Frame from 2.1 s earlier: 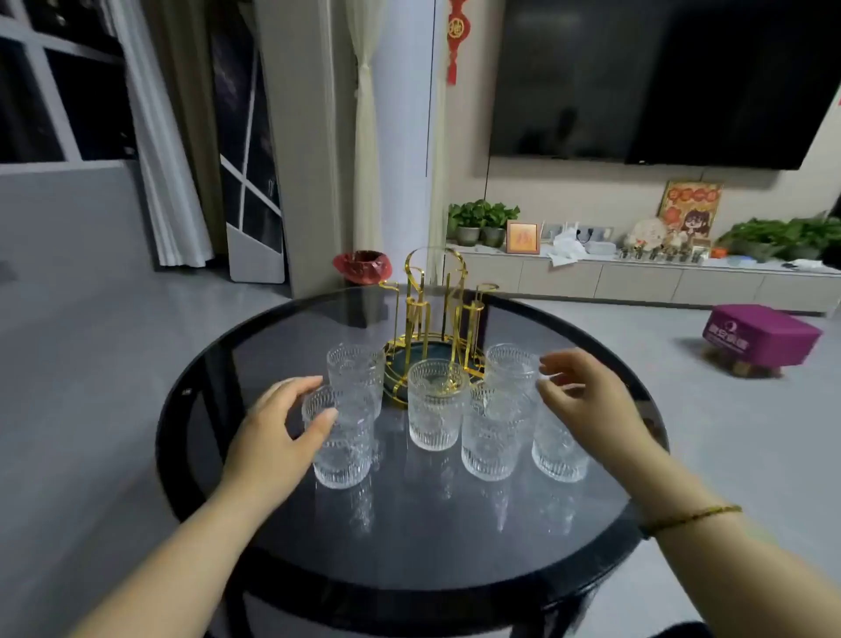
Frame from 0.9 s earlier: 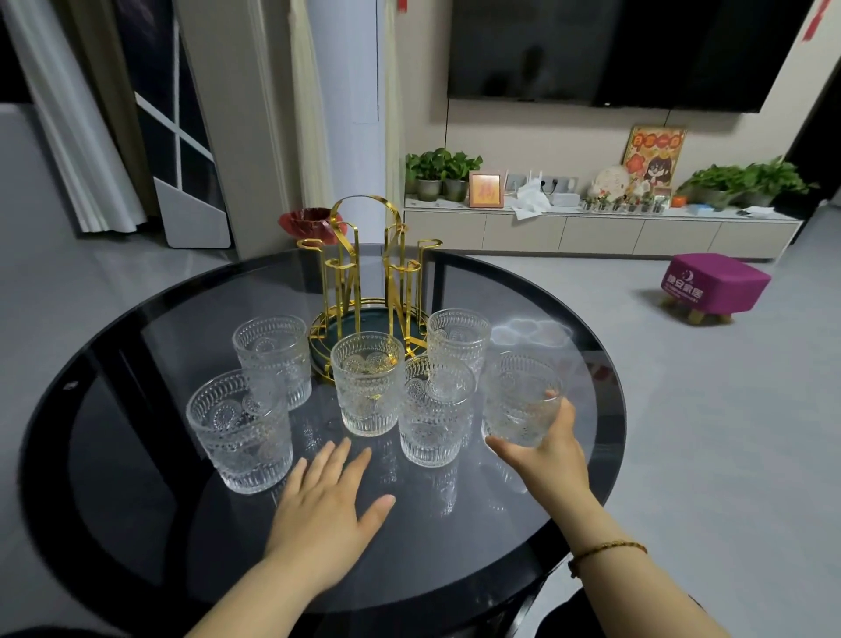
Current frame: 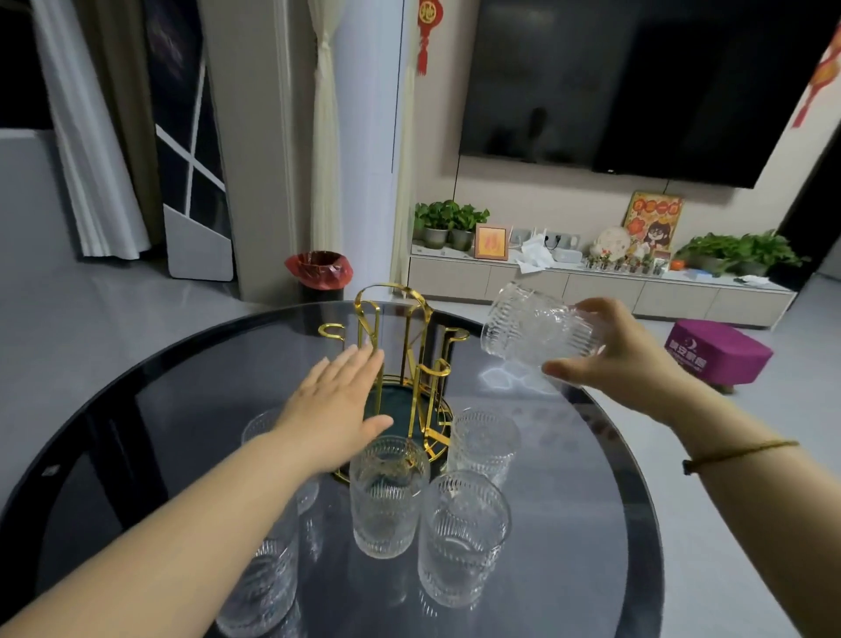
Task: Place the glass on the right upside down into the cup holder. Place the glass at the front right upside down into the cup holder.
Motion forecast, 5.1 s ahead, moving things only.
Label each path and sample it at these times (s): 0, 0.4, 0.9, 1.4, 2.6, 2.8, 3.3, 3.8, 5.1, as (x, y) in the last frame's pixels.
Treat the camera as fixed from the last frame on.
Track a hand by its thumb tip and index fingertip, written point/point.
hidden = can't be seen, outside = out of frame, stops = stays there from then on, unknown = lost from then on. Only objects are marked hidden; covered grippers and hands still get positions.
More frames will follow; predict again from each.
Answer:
clear ribbed glass: (539, 332) (483, 326) (446, 351) (446, 355) stops
clear ribbed glass: (461, 539) (461, 539) (461, 539) (461, 539) (461, 539) (463, 524) (509, 510) (546, 344) (403, 325)
left hand: (396, 404)/(380, 334) (376, 396)/(381, 334) (377, 400)/(380, 335) (377, 397)/(382, 334) (368, 391)/(377, 341) (370, 391)/(379, 341) (369, 395)/(376, 345) (397, 384)/(392, 323) (387, 379)/(391, 328)
right hand: (538, 365)/(567, 300) (485, 333)/(487, 283) (436, 355)/(439, 305) (430, 352)/(432, 306) (424, 591)/(500, 493) (425, 572)/(484, 491) (469, 561)/(515, 499) (542, 382)/(574, 327) (394, 323)/(405, 283)

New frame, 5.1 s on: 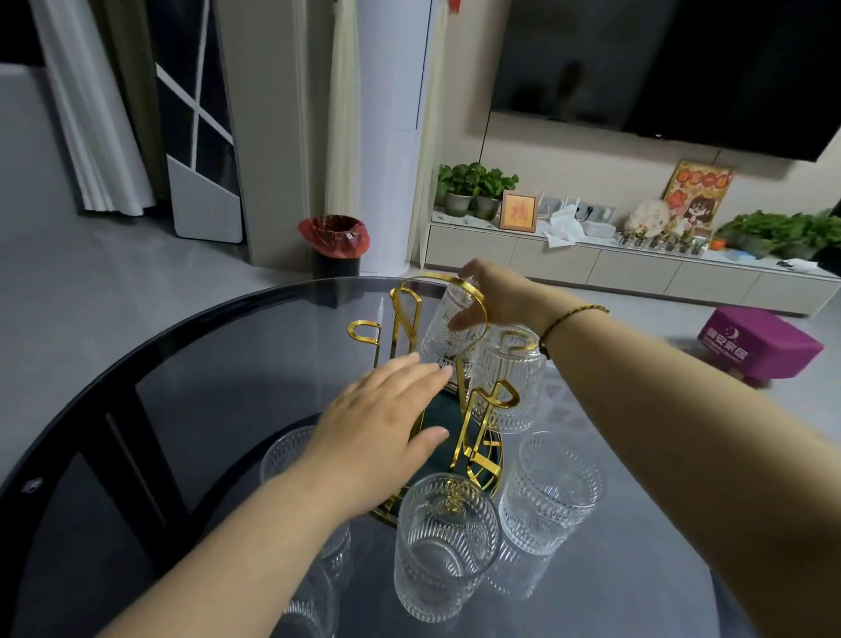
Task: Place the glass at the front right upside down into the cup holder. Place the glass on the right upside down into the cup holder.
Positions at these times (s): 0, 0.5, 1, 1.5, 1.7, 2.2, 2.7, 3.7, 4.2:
clear ribbed glass: (548, 493) (548, 493) (548, 493) (548, 493) (548, 493) (550, 490) (640, 431) (434, 232) (401, 277)
left hand: (450, 415)/(456, 345) (447, 414)/(453, 347) (445, 416)/(447, 344) (446, 428)/(446, 346) (409, 437)/(414, 350) (420, 436)/(424, 354) (449, 445)/(454, 359) (407, 400)/(425, 347) (407, 409)/(425, 340)
right hand: (446, 328)/(458, 274) (447, 335)/(459, 284) (510, 314)/(555, 260) (513, 549)/(608, 487) (509, 539)/(607, 480) (513, 531)/(564, 484) (608, 479)/(663, 433) (429, 214)/(434, 163) (395, 263)/(400, 221)

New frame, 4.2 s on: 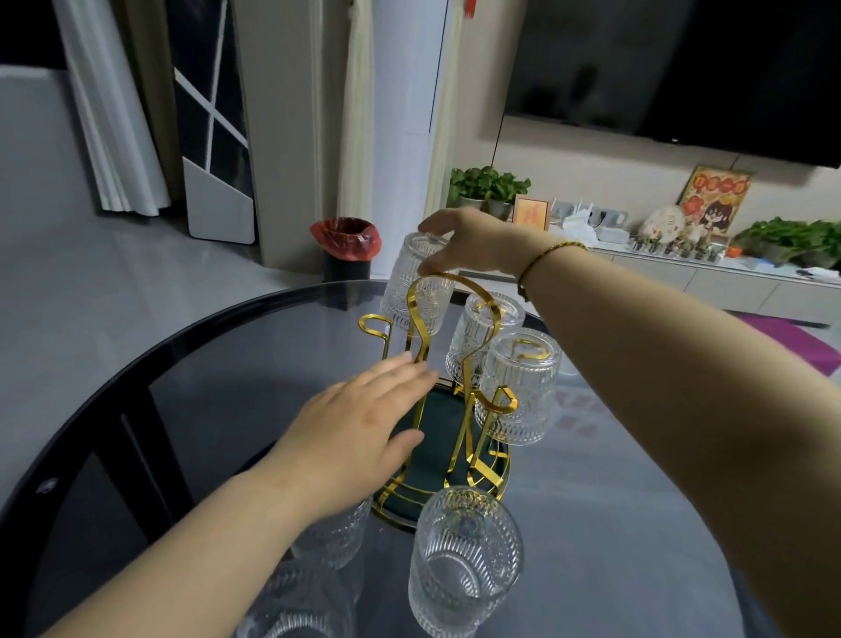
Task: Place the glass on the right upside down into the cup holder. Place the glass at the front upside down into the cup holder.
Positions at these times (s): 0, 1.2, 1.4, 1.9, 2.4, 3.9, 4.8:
clear ribbed glass: (419, 283) (423, 322) stops
clear ribbed glass: (463, 562) (463, 562) (463, 562) (463, 562) (459, 562) (549, 385) (480, 440)
left hand: (428, 419)/(446, 348) (420, 419)/(439, 353) (424, 441)/(434, 351) (421, 443)/(424, 351) (392, 438)/(422, 361) (377, 433)/(418, 352) (374, 422)/(420, 349)
right hand: (414, 269)/(419, 226) (438, 301)/(443, 258) (495, 299)/(498, 258) (504, 577)/(525, 497) (429, 628)/(485, 523) (547, 383)/(555, 282) (471, 439)/(472, 354)

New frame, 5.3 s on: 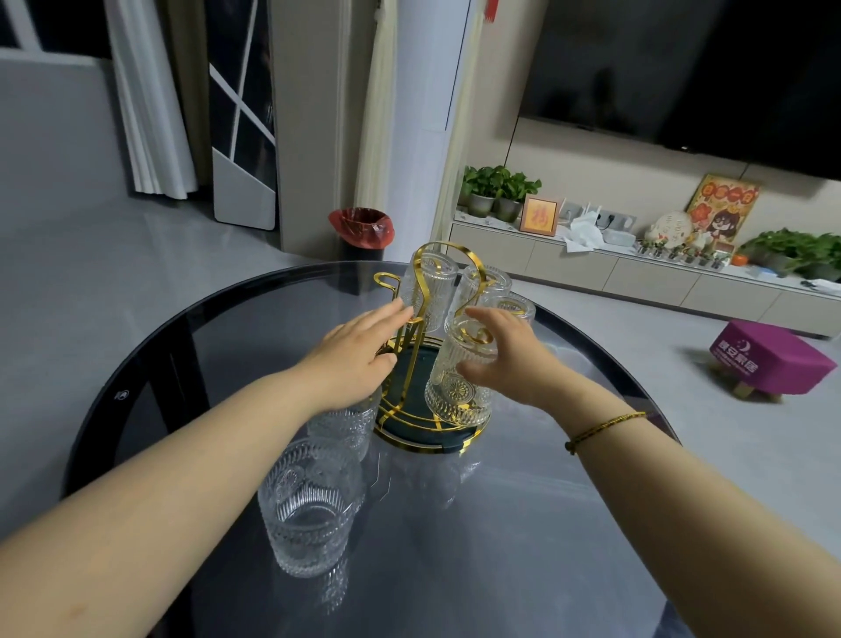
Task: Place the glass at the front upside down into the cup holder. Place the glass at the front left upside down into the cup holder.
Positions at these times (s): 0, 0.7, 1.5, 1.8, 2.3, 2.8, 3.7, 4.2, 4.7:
clear ribbed glass: (310, 508) (310, 508) (338, 493) (419, 405) (459, 225) (404, 254) (376, 300) (377, 299) (374, 309)
left hand: (395, 346)/(415, 296) (236, 510)/(230, 457) (243, 512)/(232, 468) (266, 470)/(264, 430) (406, 367)/(414, 299) (400, 339)/(423, 297) (382, 356)/(419, 312) (359, 367)/(390, 320) (266, 452)/(276, 408)
right hand: (453, 362)/(462, 301) (303, 589)/(367, 470) (294, 570)/(341, 483) (399, 475)/(425, 393) (458, 244)/(488, 182) (397, 256)/(399, 195) (380, 307)/(368, 254) (372, 305)/(364, 251) (394, 284)/(388, 259)

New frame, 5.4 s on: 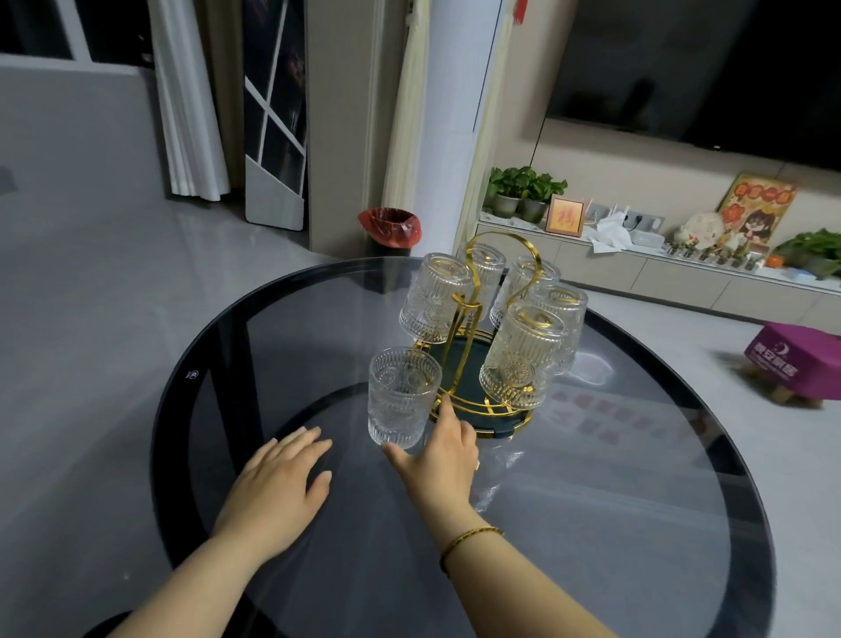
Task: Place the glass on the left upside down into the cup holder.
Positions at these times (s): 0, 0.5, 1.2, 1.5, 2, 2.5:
clear ribbed glass: (401, 397) (399, 384) (444, 384) (533, 296) (489, 257) (460, 302)
left hand: (330, 455)/(333, 417) (331, 452)/(335, 414) (353, 440)/(358, 404) (393, 421)/(399, 377) (407, 408)/(422, 369) (401, 408)/(422, 369)
right hand: (380, 438)/(443, 387) (365, 418)/(427, 389) (423, 428)/(466, 362) (516, 348)/(550, 272) (488, 289)/(487, 216) (452, 327)/(453, 263)

